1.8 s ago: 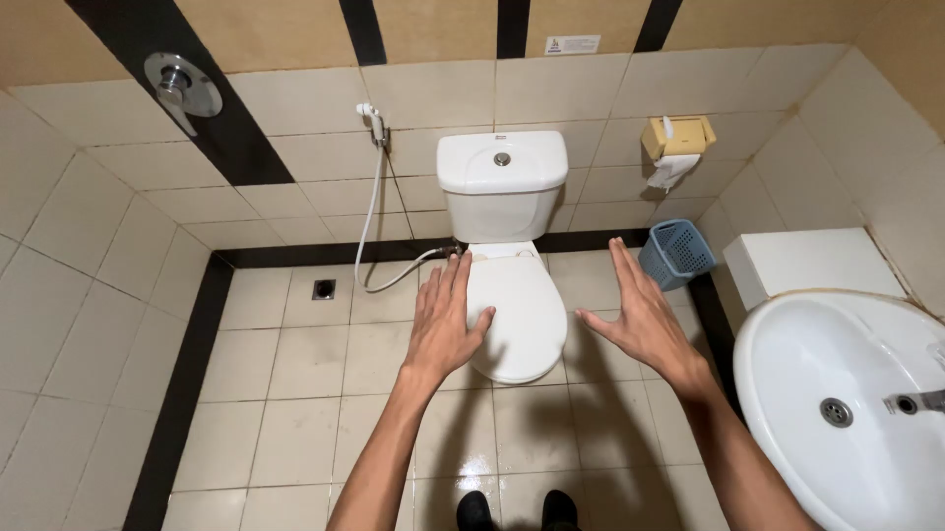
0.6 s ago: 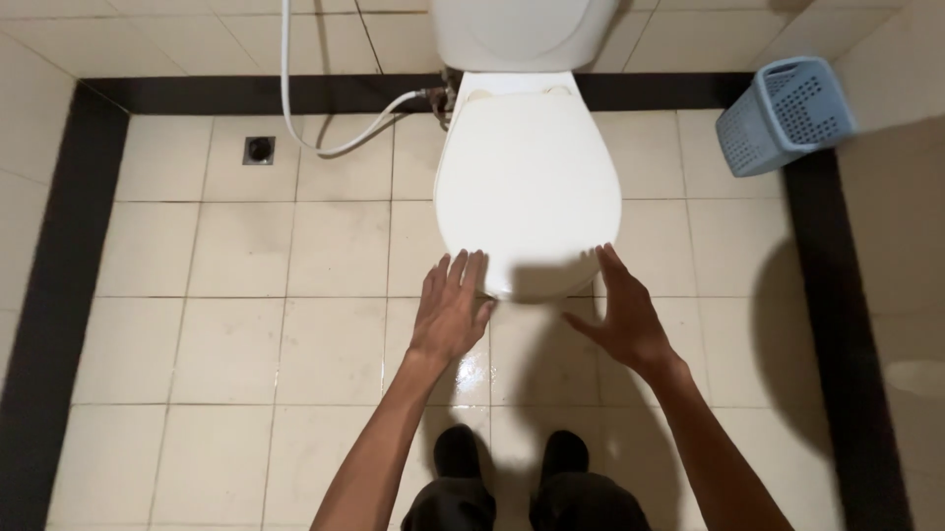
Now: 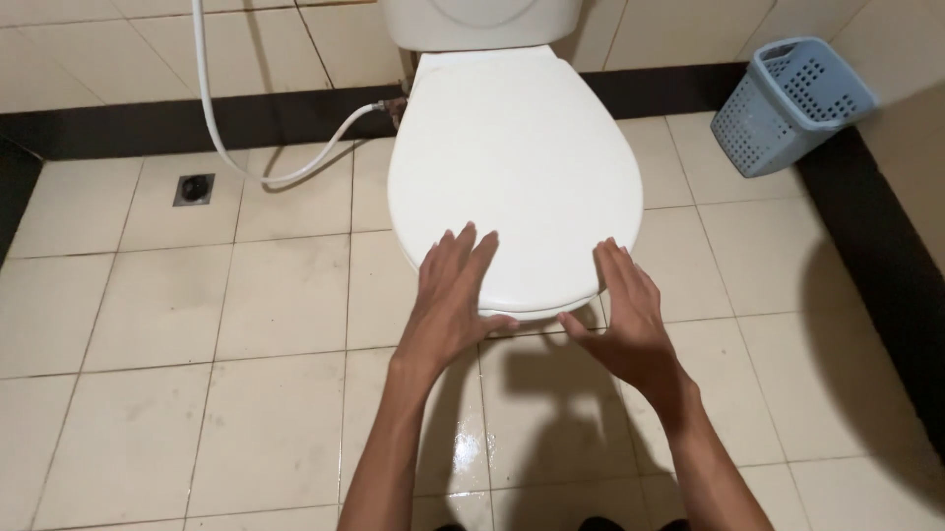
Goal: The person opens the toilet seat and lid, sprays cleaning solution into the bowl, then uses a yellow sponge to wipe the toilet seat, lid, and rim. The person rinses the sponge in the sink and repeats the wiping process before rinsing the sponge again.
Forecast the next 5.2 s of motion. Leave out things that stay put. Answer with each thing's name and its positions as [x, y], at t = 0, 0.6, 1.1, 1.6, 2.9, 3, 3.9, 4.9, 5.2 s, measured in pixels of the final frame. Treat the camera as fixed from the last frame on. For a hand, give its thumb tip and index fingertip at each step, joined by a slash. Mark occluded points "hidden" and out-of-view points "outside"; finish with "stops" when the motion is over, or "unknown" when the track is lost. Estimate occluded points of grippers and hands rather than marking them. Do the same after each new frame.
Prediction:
white toilet lid: [515, 180] [515, 180] [521, 176] [521, 175] [515, 154] [513, 137] outside outside outside
left hand: [514, 332]/[491, 236] [479, 321]/[460, 252] [483, 311]/[471, 258] [481, 304]/[473, 270] [463, 262]/[455, 236] [456, 230]/[449, 201] outside outside outside
right hand: [566, 321]/[603, 246] [584, 313]/[596, 257] [589, 299]/[589, 263] [587, 297]/[591, 262] [604, 247]/[605, 220] [606, 215]/[609, 187] outside outside outside

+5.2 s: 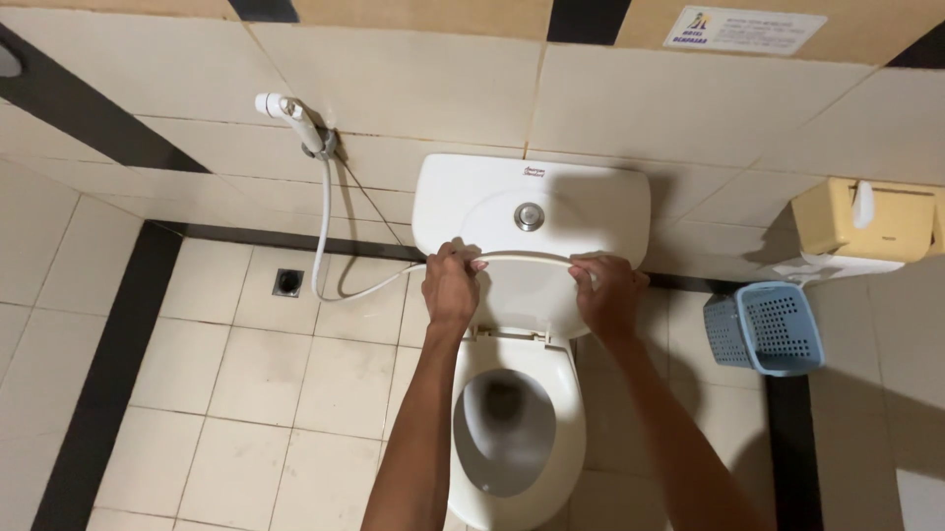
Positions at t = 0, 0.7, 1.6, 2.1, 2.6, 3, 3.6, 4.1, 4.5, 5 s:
white toilet lid: [523, 294] [520, 294] [520, 297] [529, 266] stops
white toilet seat ring: [512, 432] [512, 432] [512, 432] [512, 432] [512, 432] [512, 432] [512, 432] [512, 432] [510, 403] [515, 407]
left hand: [471, 267]/[475, 258] [480, 261]/[478, 251] [482, 266]/[479, 255] [466, 332]/[457, 286] [452, 468]/[440, 417] outside/[435, 489] [449, 500]/[461, 484] [454, 504]/[460, 493] [454, 503]/[461, 492] [451, 484]/[458, 478]
right hand: [572, 270]/[574, 263] [570, 267]/[572, 262] [570, 269]/[573, 265] [576, 336]/[598, 300] [542, 481]/[571, 441] outside/[553, 517] [534, 524]/[536, 503] [525, 522]/[530, 512] [524, 525]/[526, 516] [543, 515]/[543, 513]

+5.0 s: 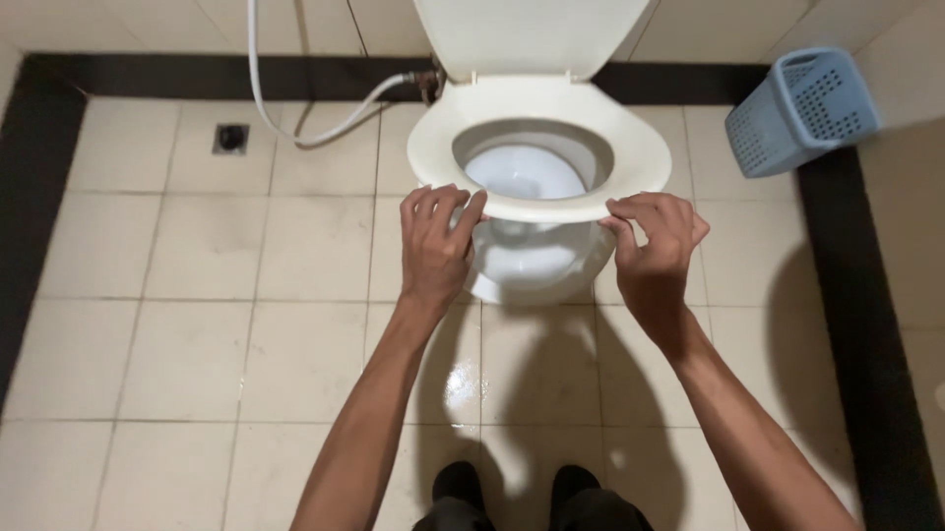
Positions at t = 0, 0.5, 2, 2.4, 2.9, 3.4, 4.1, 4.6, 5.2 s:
white toilet seat ring: [537, 150] [547, 80] outside [511, 1] stops
left hand: [471, 214]/[481, 194] [482, 86]/[489, 75] outside outside [500, 24]/outside unknown
right hand: [610, 219]/[611, 210] [659, 68]/[669, 61] outside outside [776, 5]/outside unknown

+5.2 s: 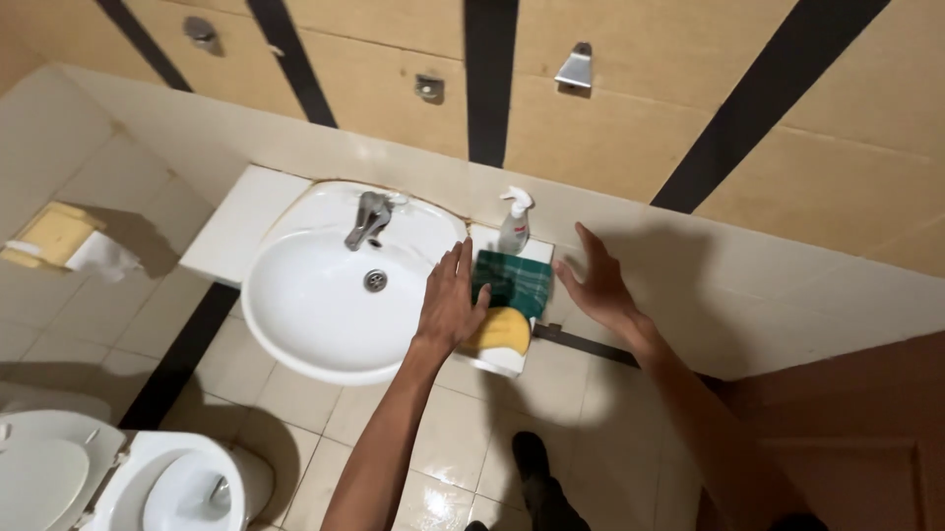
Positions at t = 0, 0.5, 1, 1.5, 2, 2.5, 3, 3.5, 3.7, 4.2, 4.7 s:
clear spray bottle with white trigger: [515, 226] [515, 226] [510, 225] [461, 249] [338, 344] [155, 501] outside [24, 473] [22, 466] outside outside
left hand: [487, 289]/[464, 241] [517, 231]/[499, 195] [518, 238]/[497, 207] [471, 251]/[448, 231] [343, 380]/[324, 349] outside/[106, 524] outside [38, 481]/outside [28, 474]/outside outside outside
right hand: [557, 265]/[581, 226] [539, 211]/[543, 184] [514, 195]/[515, 190] [447, 224]/[445, 201] [271, 362]/[261, 309] outside outside outside outside outside outside

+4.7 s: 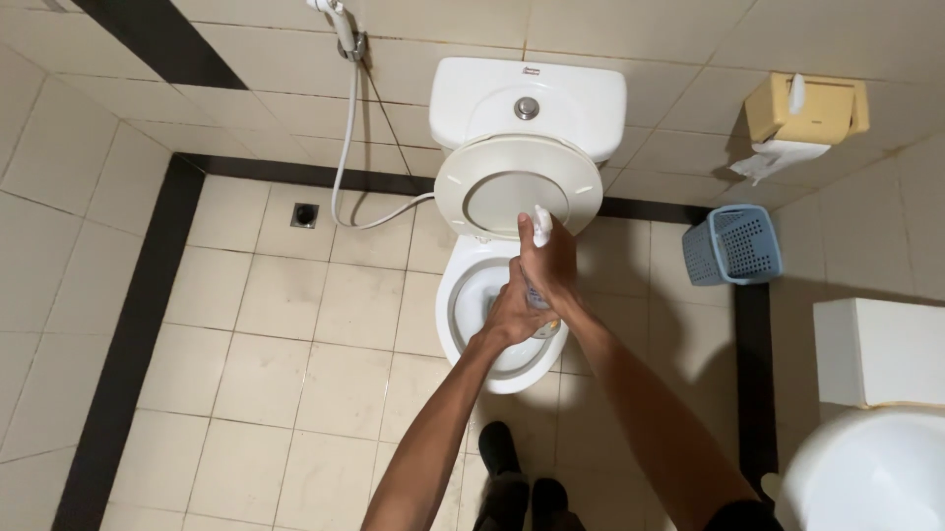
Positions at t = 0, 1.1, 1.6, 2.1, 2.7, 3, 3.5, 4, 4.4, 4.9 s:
clear spray bottle with white trigger: [540, 276] [604, 300] [594, 298] [514, 290] [481, 308] [481, 319] [486, 343] [503, 357] [523, 365] [576, 365]
left hand: [561, 316]/[530, 260] [626, 341]/[591, 290] [624, 338]/[580, 286] [544, 326]/[505, 277] [509, 340]/[477, 297] [506, 351]/[474, 306] [513, 373]/[482, 324] [529, 388]/[495, 343] [547, 395]/[514, 351] [597, 399]/[568, 354]
right hand: [521, 217]/[533, 212] [587, 241]/[596, 251] [566, 245]/[578, 252] [482, 236]/[495, 251] [448, 258]/[462, 265] [448, 270]/[464, 284] [456, 294]/[470, 297] [470, 312]/[486, 315] [493, 314]/[506, 328] [551, 313]/[566, 321]

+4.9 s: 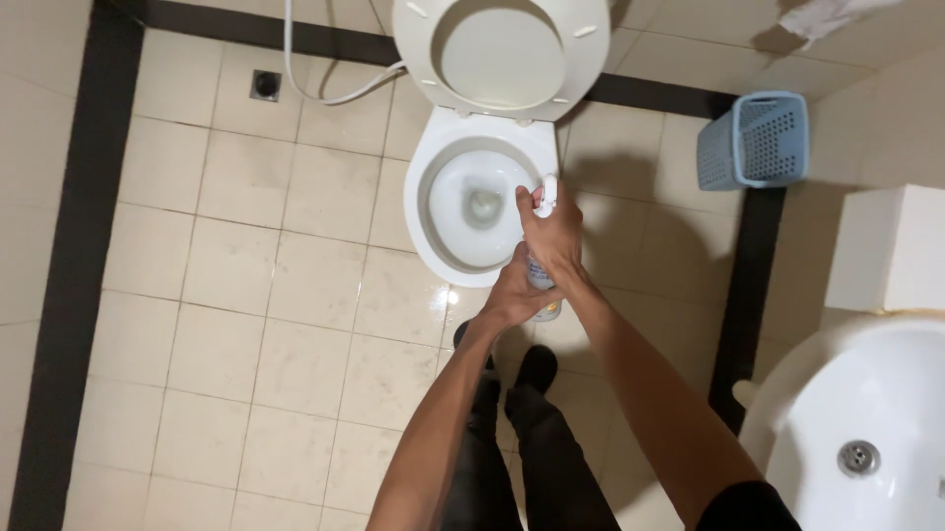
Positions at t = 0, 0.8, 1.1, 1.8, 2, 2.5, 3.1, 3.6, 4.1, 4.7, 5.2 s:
clear spray bottle with white trigger: [545, 255] [609, 240] [610, 240] [560, 244] [543, 247] [505, 262] [479, 263] [469, 260] [522, 266] [531, 255] [490, 243]
left hand: [567, 294]/[538, 244] [630, 286]/[597, 235] [636, 286]/[602, 222] [592, 282]/[547, 217] [577, 285]/[529, 223] [534, 296]/[500, 251] [501, 294]/[476, 247] [490, 290]/[460, 241] [540, 301]/[525, 252] [550, 292]/[527, 240] [510, 278]/[487, 222]
right hand: [518, 192]/[536, 202] [590, 170]/[602, 180] [589, 163]/[602, 191] [516, 165]/[539, 196] [492, 182]/[516, 189] [468, 200]/[487, 211] [445, 202]/[465, 211] [432, 196]/[451, 223] [505, 198]/[516, 216] [507, 190]/[524, 200] [454, 168]/[476, 200]

